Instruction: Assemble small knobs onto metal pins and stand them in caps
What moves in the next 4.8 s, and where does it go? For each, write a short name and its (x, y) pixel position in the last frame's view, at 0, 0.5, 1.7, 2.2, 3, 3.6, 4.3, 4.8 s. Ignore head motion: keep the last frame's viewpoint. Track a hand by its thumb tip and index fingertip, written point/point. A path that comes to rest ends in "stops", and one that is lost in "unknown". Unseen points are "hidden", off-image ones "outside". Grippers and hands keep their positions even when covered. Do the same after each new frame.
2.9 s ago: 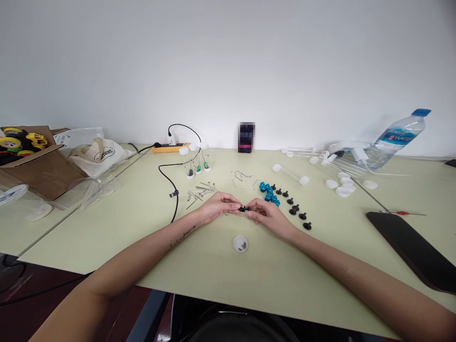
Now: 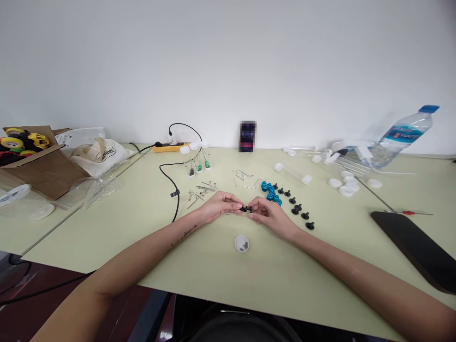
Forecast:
right hand: (250, 214)/(250, 210) (250, 214)/(250, 211) (250, 214)/(249, 210) (250, 213)/(250, 211) (255, 205)/(252, 216) (251, 209)/(254, 216) (250, 212)/(252, 215) (249, 214)/(252, 215)

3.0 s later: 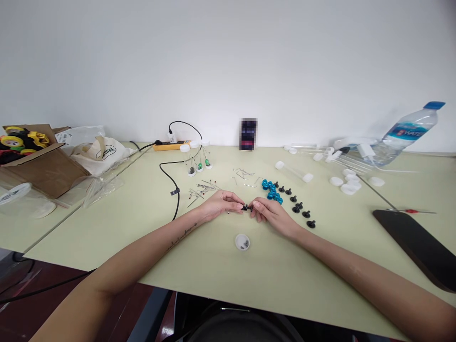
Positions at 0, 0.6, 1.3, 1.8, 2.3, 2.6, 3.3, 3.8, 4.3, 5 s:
right hand: (256, 203)/(252, 215) (252, 208)/(254, 214) (251, 210)/(253, 213) (250, 212)/(252, 214) (250, 215)/(253, 212) (250, 213)/(253, 213) (253, 206)/(252, 214) (251, 211)/(252, 213) (250, 213)/(252, 212) (252, 209)/(252, 214)

